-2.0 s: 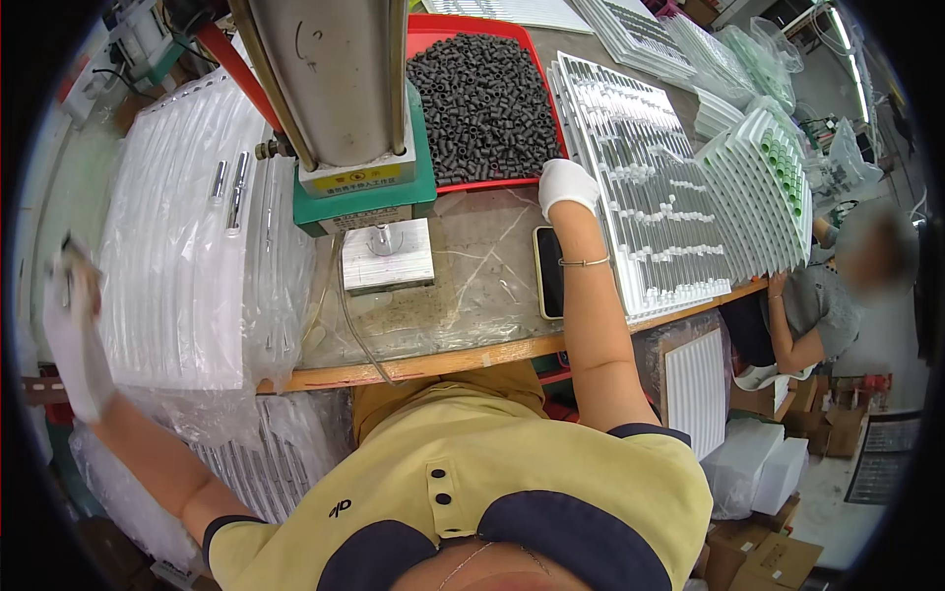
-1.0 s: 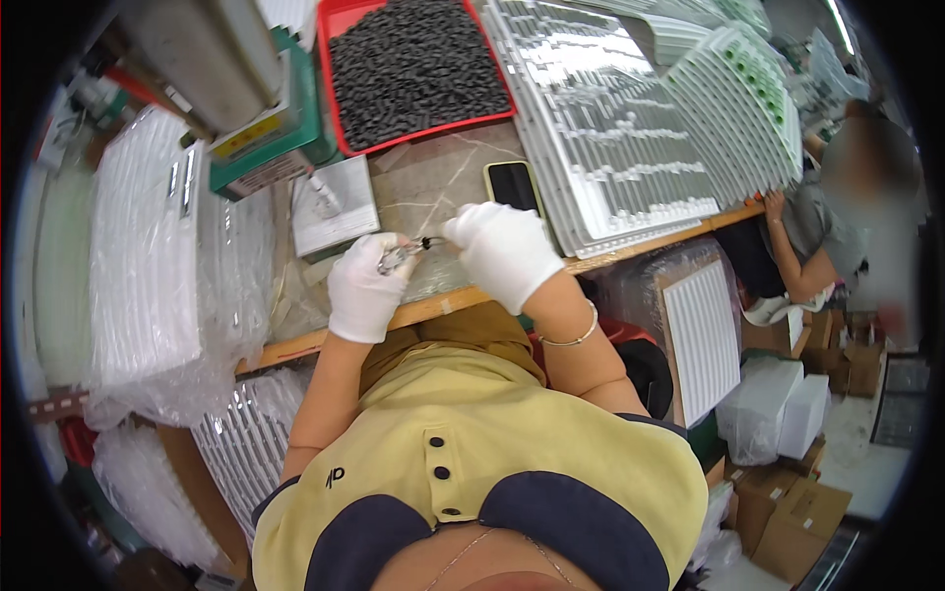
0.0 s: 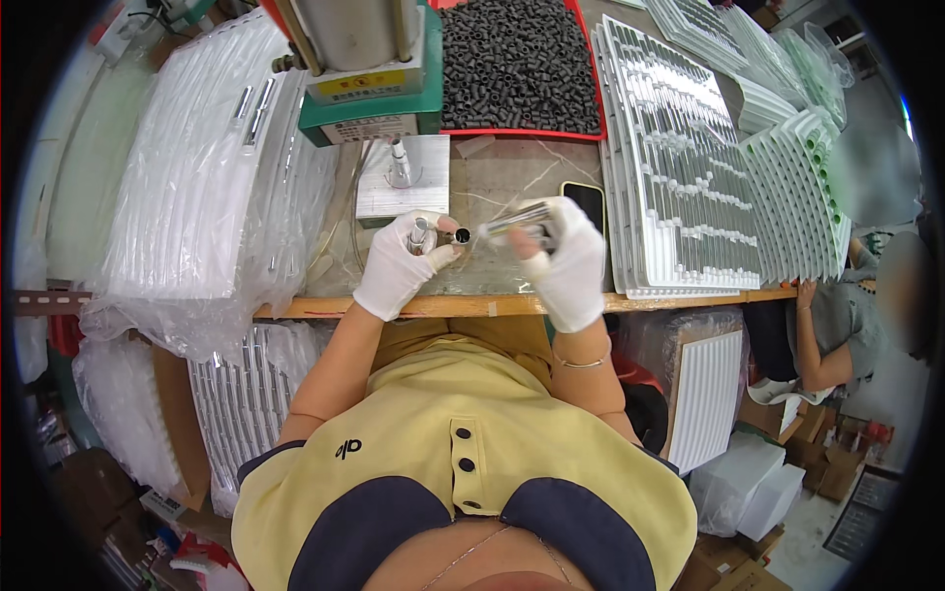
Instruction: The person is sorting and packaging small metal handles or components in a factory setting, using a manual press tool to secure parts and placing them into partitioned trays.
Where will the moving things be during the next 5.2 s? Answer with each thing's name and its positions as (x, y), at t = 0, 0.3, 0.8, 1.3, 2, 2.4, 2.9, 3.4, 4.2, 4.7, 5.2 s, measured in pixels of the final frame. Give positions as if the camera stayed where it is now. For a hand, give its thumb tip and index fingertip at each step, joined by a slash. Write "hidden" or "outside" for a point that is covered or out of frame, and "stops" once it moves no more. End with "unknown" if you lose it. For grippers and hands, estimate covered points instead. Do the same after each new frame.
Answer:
metal tweezers: (529, 233) (451, 246) (420, 159) (429, 182) (529, 139) (570, 125) (580, 142) (568, 204) (609, 209) (688, 233) (516, 227)
bunch of silver tubes: (428, 235) (407, 238) (386, 155) (348, 208) (312, 300) (186, 114) (226, 94) (245, 216) (416, 236) (413, 243) (405, 240)
silver outer tube: (242, 102) (242, 102) (242, 102) (242, 102) (242, 102) (242, 102) (242, 102) (270, 202) (451, 227) (459, 249) (442, 236)
silver insert with white tip: (512, 222) (453, 225) (428, 149) hidden hidden hidden hidden hidden hidden hidden hidden
left hand: (458, 252)/(451, 233) (443, 250)/(433, 230) (401, 159)/(383, 150) (368, 207)/(367, 208) (348, 318)/(321, 297) (193, 123)/(193, 113) (246, 114)/(235, 112) (281, 207)/(280, 187) (444, 246)/(437, 235) (454, 246)/(449, 230) (438, 251)/(434, 233)
right hand: (516, 228)/(529, 212) (455, 242)/(460, 220) (420, 171)/(433, 153) (418, 195)/(437, 151) (539, 190)/(543, 169) (583, 131)/(579, 129) (588, 145)/(584, 141) (579, 214)/(574, 201) (630, 233)/(626, 221) (683, 242)/(694, 247) (489, 225)/(504, 211)

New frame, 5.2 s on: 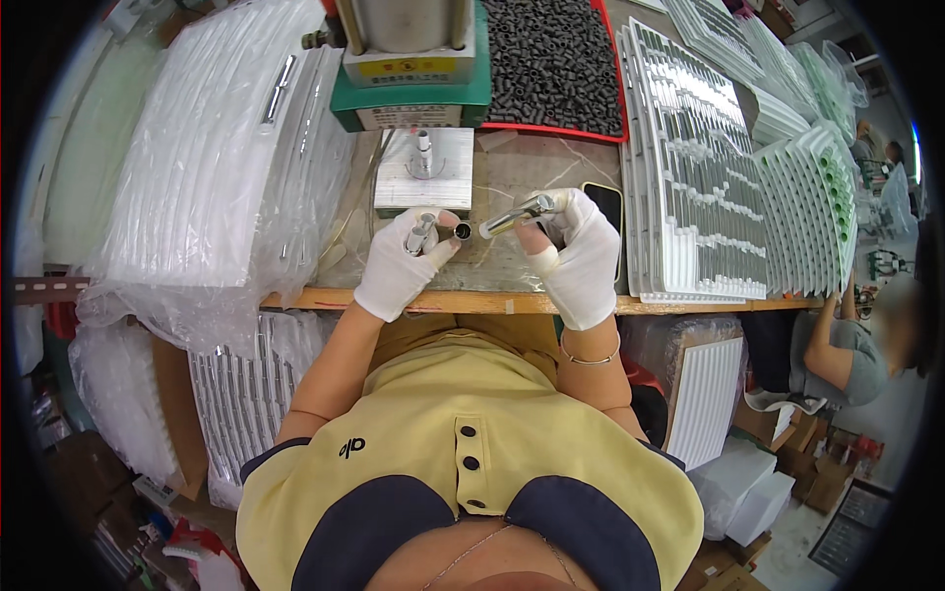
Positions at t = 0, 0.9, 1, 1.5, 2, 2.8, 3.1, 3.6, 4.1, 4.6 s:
metal tweezers: (543, 228) (601, 214) (577, 230) (463, 258) (450, 157) (471, 244) (500, 259) (594, 141) (592, 139) (589, 136)
bunch of silver tubes: (422, 233) (426, 237) (426, 240) (418, 240) (398, 146) (425, 262) (377, 302) (262, 93) (201, 75) (332, 277)
silver outer tube: (275, 103) (275, 103) (275, 103) (275, 103) (275, 103) (275, 103) (275, 103) (275, 103) (224, 76) (366, 269)
silver insert with white tip: (515, 217) (548, 183) (526, 200) (461, 230) (444, 147) hidden hidden hidden hidden hidden
left hand: (457, 247)/(453, 228) (464, 246)/(456, 229) (456, 243)/(446, 228) (447, 244)/(435, 225) (415, 155)/(398, 142) (459, 279)/(439, 267) (390, 290)/(369, 282) (269, 118)/(253, 103) (219, 96)/(218, 90) (364, 273)/(343, 244)
right hand: (517, 224)/(531, 211) (546, 187)/(553, 184) (523, 203)/(542, 193) (465, 241)/(465, 220) (448, 164)/(454, 148) (462, 259)/(453, 236) (490, 264)/(491, 228) (605, 151)/(603, 145) (603, 120)/(600, 116) (598, 145)/(588, 135)

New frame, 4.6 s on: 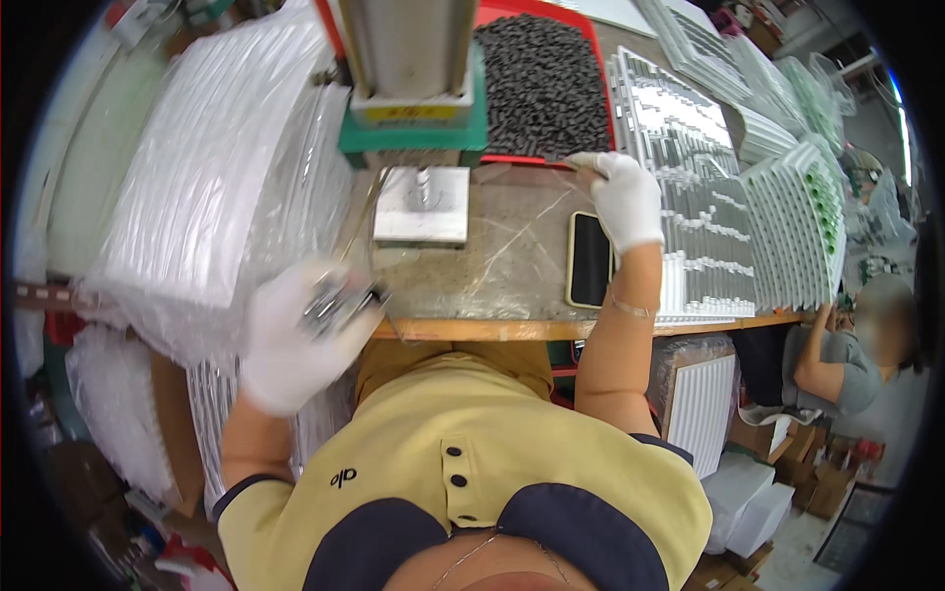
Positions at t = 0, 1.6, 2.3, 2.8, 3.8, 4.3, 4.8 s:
metal tweezers: (577, 167) (630, 228) (551, 285) (488, 248) (462, 265) (538, 198) (587, 156)
bunch of silver tubes: (337, 306) (481, 277) (447, 270) (412, 235) (414, 296) (339, 208) hidden
silver outer tube: (369, 300) (510, 280) (485, 274) hidden hidden hidden hidden
silver insert with white tip: hidden (589, 216) (518, 264) (472, 243) (435, 297) hidden hidden
left hand: (367, 302)/(348, 275) (510, 290)/(498, 275) (485, 284)/(473, 269) (459, 249)/(438, 231) (434, 314)/(425, 305) (367, 216)/(351, 201) (366, 138)/(358, 132)
right hand: (586, 176)/(577, 166) (575, 213)/(577, 209) (515, 273)/(529, 255) (467, 255)/(477, 233) (442, 281)/(433, 270) (494, 242)/(501, 222) (598, 164)/(595, 168)

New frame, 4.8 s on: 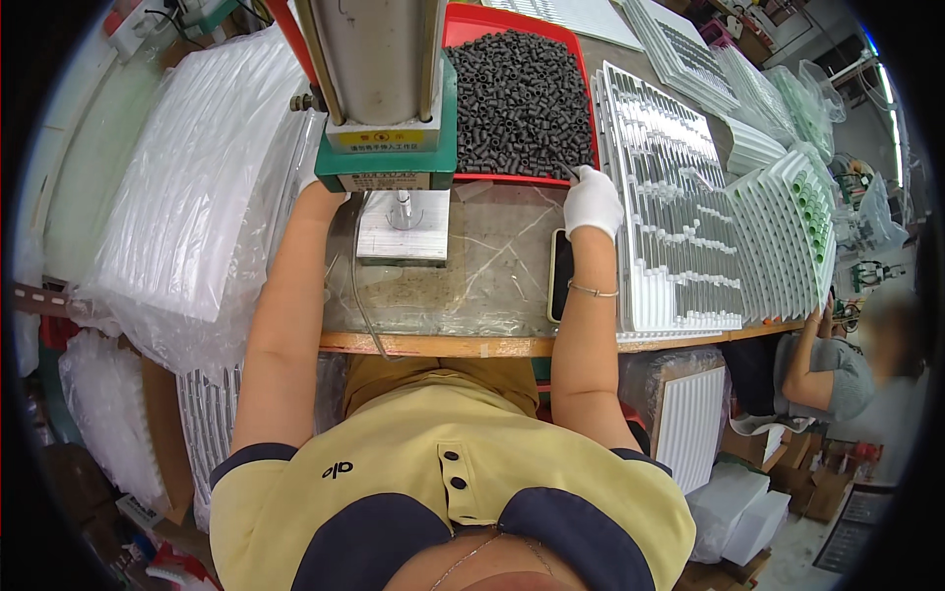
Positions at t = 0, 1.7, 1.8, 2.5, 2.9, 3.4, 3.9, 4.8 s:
metal tweezers: (571, 173) (614, 276) (613, 273) (491, 268) (480, 264) (487, 261) (531, 297) (583, 289)
bunch of silver tubes: hidden (447, 275) (452, 274) (419, 322) (415, 319) (412, 288) (460, 302) (434, 292)
small black plug: hidden (471, 270) (471, 270) (471, 270) (456, 257) (466, 255) hidden hidden
left hand: (354, 153)/(346, 147) (472, 290)/(465, 269) (473, 291)/(466, 269) (436, 328)/(424, 314) (433, 327)/(421, 309) (434, 303)/(421, 286) (471, 307)/(467, 295) (460, 302)/(445, 288)
right hand: (583, 180)/(580, 184) (620, 288)/(614, 268) (621, 286)/(617, 268) (499, 271)/(507, 274) (489, 270)/(494, 275) (498, 269)/(504, 270) (550, 308)/(561, 305) (585, 284)/(598, 277)

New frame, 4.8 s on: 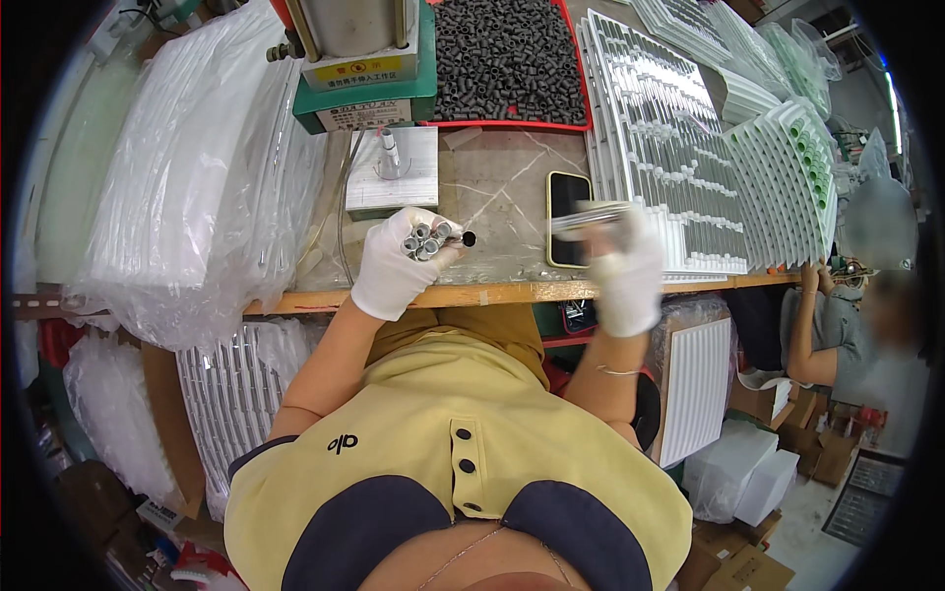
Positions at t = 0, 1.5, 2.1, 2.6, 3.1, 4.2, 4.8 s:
metal tweezers: (583, 226) (434, 156) (404, 152) (405, 202) (409, 237) hidden (472, 219)
bunch of silver tubes: (428, 239) (384, 149) (377, 144) (367, 236) (370, 262) (236, 483) (134, 143)
silver insert with white tip: (588, 216) (429, 145) (396, 139) (388, 235) hidden hidden hidden
left hand: (457, 249)/(440, 234) (396, 168)/(377, 137) (383, 163)/(370, 147) (395, 260)/(381, 222) (400, 290)/(383, 261) (233, 483)/(221, 464) (147, 159)/(147, 160)
right hand: (586, 220)/(599, 214) (424, 168)/(435, 153) (403, 162)/(414, 143) (401, 209)/(401, 182) (389, 255)/(408, 244) (463, 203)/(464, 204) (458, 219)/(456, 222)

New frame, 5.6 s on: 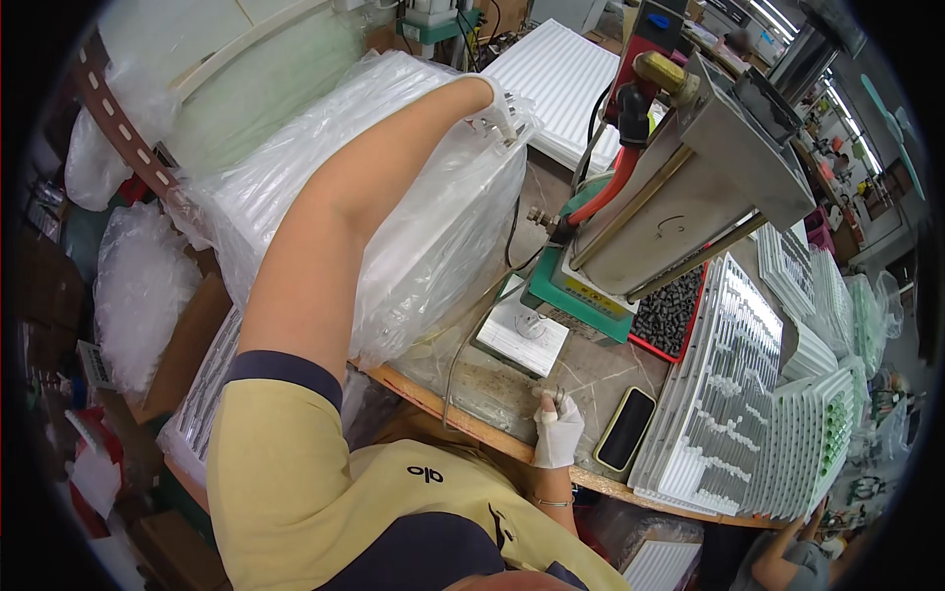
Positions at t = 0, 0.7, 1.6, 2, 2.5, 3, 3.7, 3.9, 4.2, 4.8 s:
metal tweezers: (560, 399) (557, 402) (503, 218) (498, 224) (420, 349) (305, 478) (287, 455) (308, 448) (328, 431) (416, 430)
bunch of silver tubes: (502, 123) (492, 123) (484, 117) (476, 118) (425, 193) (287, 304) (287, 360) (301, 359) stops
white grooved tray with plastic film: (362, 185) (362, 185) (389, 198) (378, 203) (329, 306) (246, 412) (254, 420) (268, 420) (269, 419) (259, 415)
left hand: (514, 146)/(504, 123) (477, 86)/(455, 77) (355, 101)/(336, 98) (348, 96)/(327, 82) (280, 147)/(269, 139) (150, 259)/(142, 243) (199, 336)/(194, 325) (216, 335)/(210, 324) (219, 333)/(210, 320) (300, 355)/(288, 330)
right hand: (545, 394)/(539, 393) (544, 396)/(538, 395) (485, 207)/(479, 223) (470, 222)/(475, 237) (381, 357)/(401, 364) (283, 495)/(299, 494) (283, 477)/(293, 477) (303, 472)/(315, 469) (320, 454)/(334, 458) (407, 433)/(408, 437)

